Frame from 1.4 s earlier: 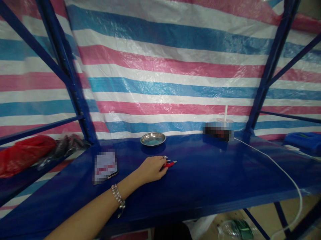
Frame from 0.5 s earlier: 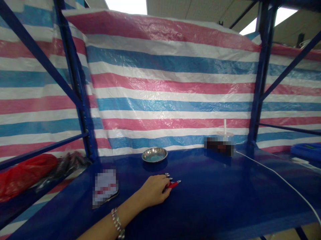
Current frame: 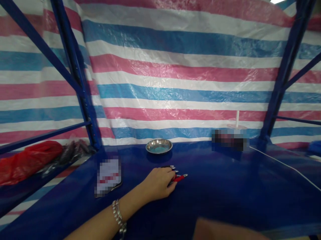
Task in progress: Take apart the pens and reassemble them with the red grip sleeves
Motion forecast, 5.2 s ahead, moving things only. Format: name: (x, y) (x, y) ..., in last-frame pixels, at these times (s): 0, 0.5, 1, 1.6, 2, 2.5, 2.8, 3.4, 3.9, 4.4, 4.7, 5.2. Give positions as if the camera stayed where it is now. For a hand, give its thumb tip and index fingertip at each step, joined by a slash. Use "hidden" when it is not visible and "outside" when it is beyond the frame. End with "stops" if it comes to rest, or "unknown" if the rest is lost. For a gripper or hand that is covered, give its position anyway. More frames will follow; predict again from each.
pen with red grip: (179, 179) (177, 176) (179, 174) (180, 170) (180, 171) (180, 169) (179, 169) (178, 177) stops
left hand: (177, 183)/(174, 183) (175, 182)/(174, 182) (177, 180)/(176, 181) (176, 175)/(175, 176) (177, 176)/(176, 176) (177, 174)/(176, 175) (176, 173)/(174, 174) (176, 179)/(173, 181) (171, 173)/(169, 173) (170, 174)/(170, 173) stops

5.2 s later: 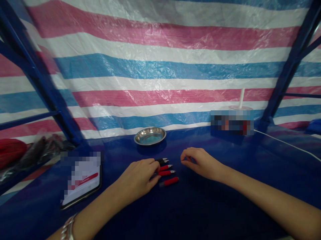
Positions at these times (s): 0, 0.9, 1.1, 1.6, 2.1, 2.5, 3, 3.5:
pen with red grip: (166, 173) (171, 167) (172, 166) (171, 164) (172, 165) (171, 166) (172, 165) (169, 166)
left hand: (158, 175)/(158, 175) (167, 170)/(164, 172) (167, 170)/(163, 172) (165, 169)/(163, 171) (166, 170)/(164, 172) (167, 171)/(164, 173) (166, 169)/(164, 172) (164, 168)/(161, 172)
right hand: (183, 162)/(182, 164) (178, 162)/(182, 171) (179, 161)/(183, 171) (179, 163)/(181, 165) (178, 161)/(177, 159) (178, 163)/(178, 159) (178, 163)/(179, 162) (183, 160)/(180, 159)

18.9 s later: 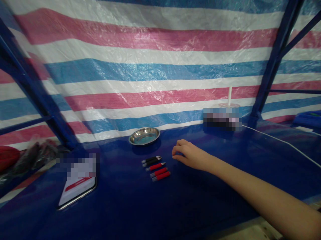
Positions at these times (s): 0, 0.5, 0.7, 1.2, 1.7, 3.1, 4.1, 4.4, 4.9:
pen with red grip: (155, 167) (155, 167) (155, 167) (155, 167) (155, 167) (161, 162) stops
right hand: (174, 157)/(173, 157) (175, 154)/(174, 155) (175, 155)/(174, 155) (172, 155)/(171, 154) (170, 160)/(169, 159) (168, 161)/(171, 165) (169, 165)/(168, 164) (169, 163)/(168, 161) (169, 162)/(167, 161)

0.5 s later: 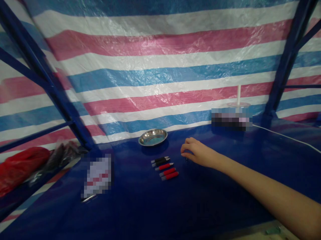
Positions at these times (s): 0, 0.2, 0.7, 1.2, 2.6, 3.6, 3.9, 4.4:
pen with red grip: (164, 167) (164, 167) (164, 167) (164, 167) (170, 161) stops
right hand: (183, 154)/(182, 155) (183, 155)/(182, 156) (180, 155)/(179, 155) (178, 160)/(177, 159) (176, 161)/(179, 165) (177, 164)/(177, 164) (177, 163)/(176, 161) (177, 162)/(175, 161)

